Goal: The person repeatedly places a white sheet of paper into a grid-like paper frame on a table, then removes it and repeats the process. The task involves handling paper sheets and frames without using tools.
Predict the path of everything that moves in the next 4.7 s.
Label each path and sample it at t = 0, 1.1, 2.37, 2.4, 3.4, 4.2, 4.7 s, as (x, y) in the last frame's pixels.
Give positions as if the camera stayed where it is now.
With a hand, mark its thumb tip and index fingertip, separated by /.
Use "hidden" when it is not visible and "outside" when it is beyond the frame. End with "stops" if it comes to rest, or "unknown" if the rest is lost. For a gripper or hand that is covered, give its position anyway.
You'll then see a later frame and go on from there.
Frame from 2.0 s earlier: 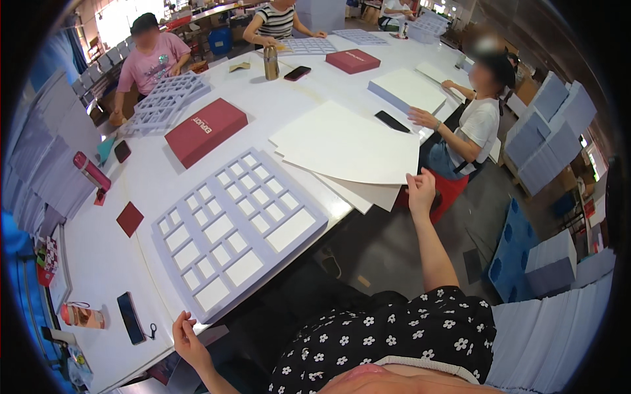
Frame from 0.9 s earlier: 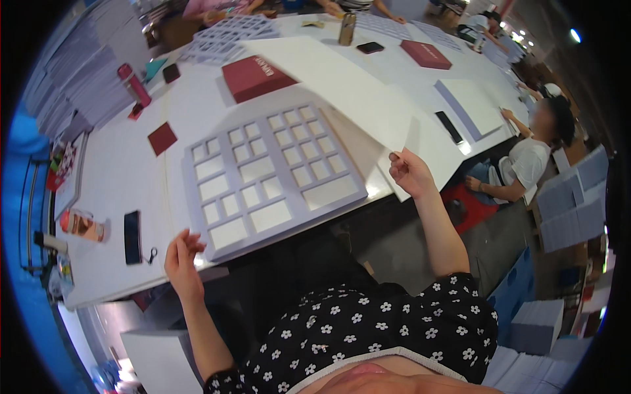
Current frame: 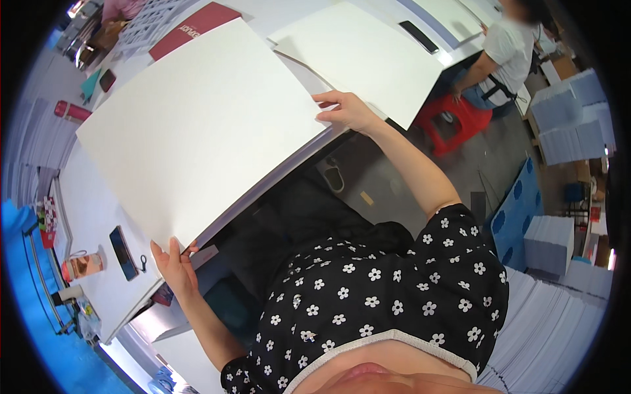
white paper sheet: (202, 133) (206, 134) (205, 148) (206, 149) (212, 152) (225, 137) (228, 134)
left hand: (171, 238)/(159, 225) (171, 235)/(161, 222) (179, 234)/(171, 224) (179, 234)/(171, 223) (183, 234)/(173, 221) (177, 239)/(164, 225) (226, 226)/(203, 211)
right hand: (319, 117)/(313, 99) (322, 126)/(323, 100) (299, 188)/(276, 165) (300, 187)/(276, 165) (302, 180)/(279, 162) (289, 190)/(271, 166) (281, 189)/(266, 167)

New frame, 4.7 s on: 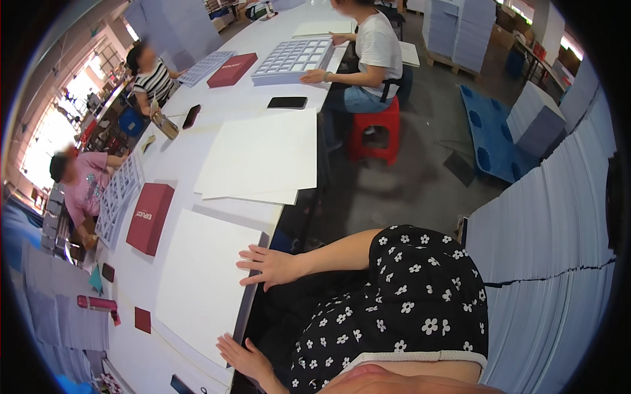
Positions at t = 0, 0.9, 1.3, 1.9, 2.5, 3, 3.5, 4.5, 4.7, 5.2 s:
left hand: (246, 338)/(224, 335) (244, 341)/(226, 331) (247, 344)/(229, 335) (252, 350)/(234, 340) (202, 330)/(185, 326) (179, 292)/(165, 296) (179, 300)/(166, 301) (245, 332)/(217, 331) (261, 327)/(245, 323) (177, 366)/(173, 365)
right hand: (267, 291)/(242, 284) (268, 297)/(249, 270) (271, 275)/(256, 247) (202, 250)/(199, 232) (195, 226)/(190, 213) (195, 228)/(189, 212) (181, 274)/(170, 258) (268, 287)/(243, 260) (279, 313)/(255, 304) (254, 213)/(246, 202)

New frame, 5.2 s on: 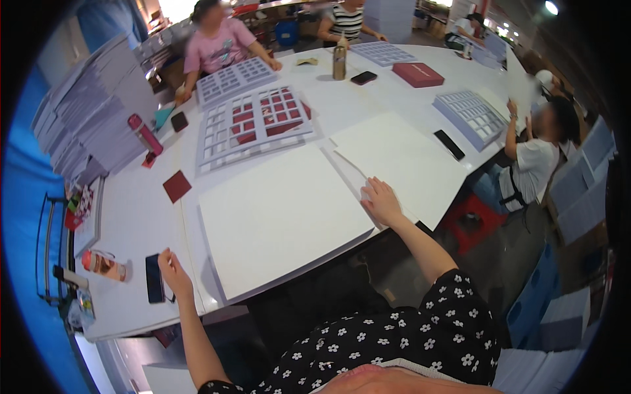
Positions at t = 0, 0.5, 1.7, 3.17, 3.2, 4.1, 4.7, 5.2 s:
lavender grid frame: (254, 120) (254, 120) (252, 123) (267, 215) (266, 215) (272, 224) (282, 221) (282, 220)
left hand: (173, 254)/(169, 250) (194, 245)/(178, 243) (195, 248)/(180, 244) (194, 248)/(185, 243) (194, 248)/(185, 243) (241, 300)/(216, 289) (230, 300)/(216, 291) (227, 302)/(217, 299)
right hand: (364, 202)/(365, 188) (370, 201)/(368, 189) (274, 151)/(259, 120) (333, 252)/(304, 221) (331, 253)/(301, 222) (327, 248)/(314, 211) (372, 233)/(370, 217) (370, 232)/(368, 221)

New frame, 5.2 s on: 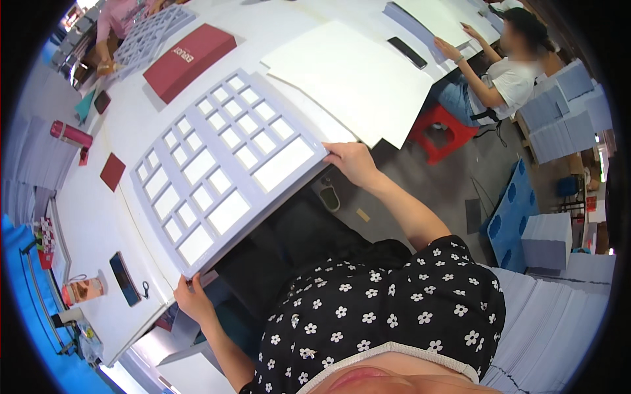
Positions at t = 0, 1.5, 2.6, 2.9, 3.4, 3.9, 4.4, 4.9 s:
white paper sheet: (353, 79) (233, 71) (207, 157) (206, 158) (199, 159) (199, 167) (202, 169) (212, 175)
lavender grid frame: (222, 167) (202, 188) hidden hidden hidden hidden hidden hidden
left hand: (194, 275)/(184, 275) (130, 268)/(150, 235) (162, 259)/(149, 244) (162, 255)/(149, 241) (163, 254)/(150, 239) (166, 254)/(153, 240) (168, 252)/(155, 240) (171, 250)/(154, 241)
right hand: (325, 159)/(321, 146) (356, 117)/(353, 118) (317, 147)/(308, 130) (315, 148)/(309, 131) (321, 151)/(321, 121) (310, 200)/(293, 174) (283, 225)/(266, 188) (284, 222)/(261, 196)

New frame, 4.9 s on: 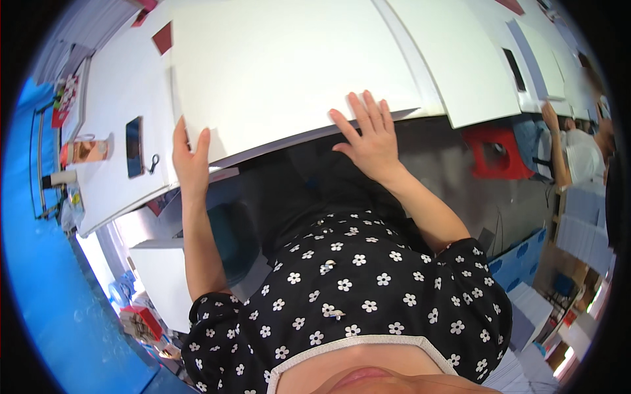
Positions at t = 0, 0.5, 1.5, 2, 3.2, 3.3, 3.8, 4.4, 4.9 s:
white paper sheet: (286, 69) (283, 69) (299, 67) stops
left hand: (204, 129)/(189, 114) (203, 134)/(198, 116) (200, 139)/(194, 122) (197, 142)/(190, 124) (218, 143)/(210, 118) (218, 142)/(211, 118) (197, 131)/(203, 114) (172, 136)/(193, 115) (171, 138)/(178, 129)
right hand: (338, 150)/(333, 112) (341, 145)/(327, 116) (339, 143)/(356, 97) (346, 80)/(364, 45) (239, 41)/(243, 16) (206, 52)/(206, 29) (237, 165)/(212, 138) (275, 181)/(264, 129) (440, 110)/(450, 94)

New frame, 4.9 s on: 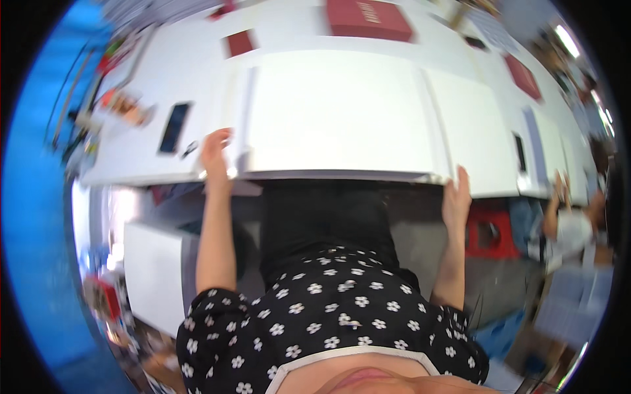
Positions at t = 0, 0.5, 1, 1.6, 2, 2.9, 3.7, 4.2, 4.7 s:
lavender grid frame: outside outside outside outside outside (363, 15) (368, 16) (340, 83) (340, 106)
left hand: (218, 134)/(226, 130) (240, 179)/(233, 163) (253, 186)/(240, 164) (192, 147)/(220, 95) (222, 127)/(248, 94) (216, 131)/(214, 127) (216, 135)/(216, 133) (221, 127)/(219, 126) (223, 126)/(221, 125)
right hand: (449, 180)/(460, 168) (372, 166)/(382, 138) (327, 192)/(338, 150) (244, 237)/(229, 151) (244, 231)/(243, 147) (409, 55)/(409, 24) (392, 52)/(386, 22) (387, 158)/(378, 106) (364, 176)/(359, 128)

